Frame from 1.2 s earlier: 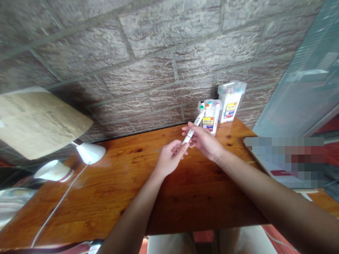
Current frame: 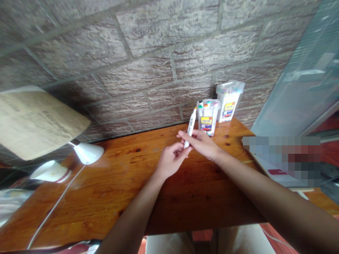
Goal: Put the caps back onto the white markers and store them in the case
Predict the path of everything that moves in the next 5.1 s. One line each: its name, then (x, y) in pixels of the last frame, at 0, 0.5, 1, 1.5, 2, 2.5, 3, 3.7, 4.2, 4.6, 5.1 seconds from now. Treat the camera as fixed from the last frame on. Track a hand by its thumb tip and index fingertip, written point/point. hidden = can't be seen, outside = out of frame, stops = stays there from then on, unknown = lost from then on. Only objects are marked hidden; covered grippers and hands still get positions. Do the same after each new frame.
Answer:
white marker with yellow tip: (191, 128) (189, 126) (186, 124) (185, 124) (175, 137) (176, 138) (179, 135) (176, 138) (176, 138) (166, 142) (166, 144)
white marker cap with yellow end: (186, 144) (186, 142) (182, 140) (183, 141) (180, 153) (184, 150) (187, 147) hidden hidden (175, 153) (168, 159)
left hand: (191, 149)/(189, 154) (191, 147)/(191, 151) (187, 143)/(187, 150) (187, 144)/(188, 152) (173, 134)/(178, 134) (179, 138)/(181, 141) (165, 132)/(172, 132) (175, 136)/(182, 133) (177, 136)/(184, 134) (163, 130)/(169, 136) (166, 131)/(172, 136)
right hand: (179, 133)/(179, 142) (181, 132)/(178, 139) (182, 128)/(178, 129) (182, 129)/(180, 123) (175, 144)/(172, 141) (177, 134)/(178, 146) (179, 131)/(174, 139) (175, 135)/(179, 147) (176, 133)/(180, 149) (180, 132)/(182, 140) (183, 147)/(186, 147)

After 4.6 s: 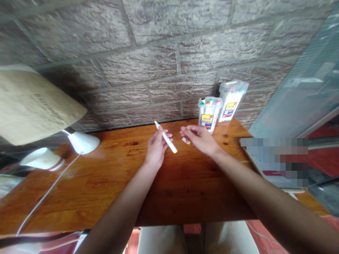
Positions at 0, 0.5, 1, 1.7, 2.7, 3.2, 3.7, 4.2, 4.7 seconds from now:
white marker with yellow tip: (165, 137) (165, 140) (172, 141) (177, 144) (180, 137) (187, 136) (191, 137) (199, 137) (197, 137)
white marker cap with yellow end: (174, 149) (166, 154) (168, 158) (170, 161) hidden hidden hidden hidden hidden
white marker cap with yellow end: (186, 140) (186, 141) (187, 128) (191, 122) (188, 124) (196, 122) (197, 124) (206, 126) (204, 126)
left hand: (163, 125)/(168, 132) (167, 126)/(171, 132) (177, 131)/(179, 135) (184, 137)/(186, 140) (184, 137)/(186, 141) (188, 139)/(189, 150) (193, 146)/(188, 162) (196, 151)/(190, 164) (195, 150)/(188, 163)
right hand: (181, 128)/(181, 136) (182, 144)/(184, 144) (186, 127)/(184, 128) (189, 120)/(188, 126) (183, 129)/(184, 136) (207, 109)/(186, 121) (207, 112)/(186, 123) (209, 113)/(195, 124) (205, 115)/(196, 124)

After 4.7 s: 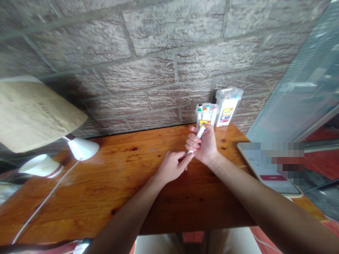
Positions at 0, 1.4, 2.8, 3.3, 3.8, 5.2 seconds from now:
white marker with yellow tip: (195, 142) (187, 135) (182, 133) stops
white marker cap with yellow end: (202, 131) (202, 126) hidden (198, 125) stops
left hand: (193, 155)/(187, 167) (180, 141)/(179, 140) (169, 134)/(173, 138) stops
right hand: (202, 120)/(194, 129) (190, 122)/(192, 128) (191, 121)/(192, 129) (189, 123)/(189, 133) (188, 123)/(190, 136) (188, 123)/(190, 136)

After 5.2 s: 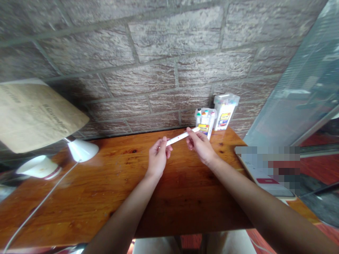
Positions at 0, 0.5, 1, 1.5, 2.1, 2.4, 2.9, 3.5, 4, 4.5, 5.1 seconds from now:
white marker with yellow tip: (179, 138) (182, 141) (183, 144) (183, 148) (184, 147) (184, 148) (188, 142) (191, 144) stops
white marker cap with yellow end: hidden hidden (178, 159) (179, 167) (180, 166) (180, 166) hidden hidden hidden hidden hidden
white marker cap with yellow end: (195, 130) (192, 131) (190, 131) (187, 132) (188, 132) (188, 133) (193, 128) (199, 129) (197, 128) (197, 128) (193, 130)
left hand: (167, 137)/(171, 142) (177, 142)/(178, 154) (183, 146)/(184, 152) (186, 153)/(183, 154) (186, 153)/(185, 157) (185, 153)/(185, 157) (189, 154)/(186, 159) (192, 157)/(186, 166) (192, 158)/(186, 166) (193, 158)/(186, 167) (195, 162)/(188, 171)
right hand: (187, 128)/(189, 140) (184, 130)/(182, 139) (180, 135)/(185, 143) (179, 138)/(181, 147) (179, 138)/(187, 148) (179, 138)/(188, 148) (184, 132)/(184, 141) (190, 126)/(190, 137) (188, 127)/(188, 137) (188, 128)/(187, 139) (185, 130)/(185, 140)

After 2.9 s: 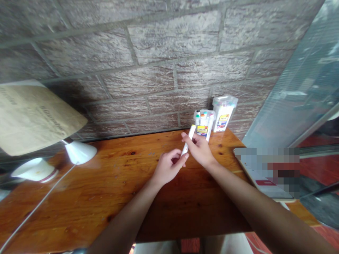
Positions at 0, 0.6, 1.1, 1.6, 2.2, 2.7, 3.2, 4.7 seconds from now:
left hand: (188, 157)/(185, 161) (191, 160)/(185, 169) (192, 160)/(185, 169) (192, 160)/(185, 169) (194, 164)/(187, 173) (194, 164)/(188, 173) (194, 164)/(187, 173) (191, 161)/(186, 168)
right hand: (182, 135)/(183, 143) (189, 128)/(189, 139) (187, 129)/(187, 139) (187, 130)/(186, 141) (184, 132)/(184, 143) stops

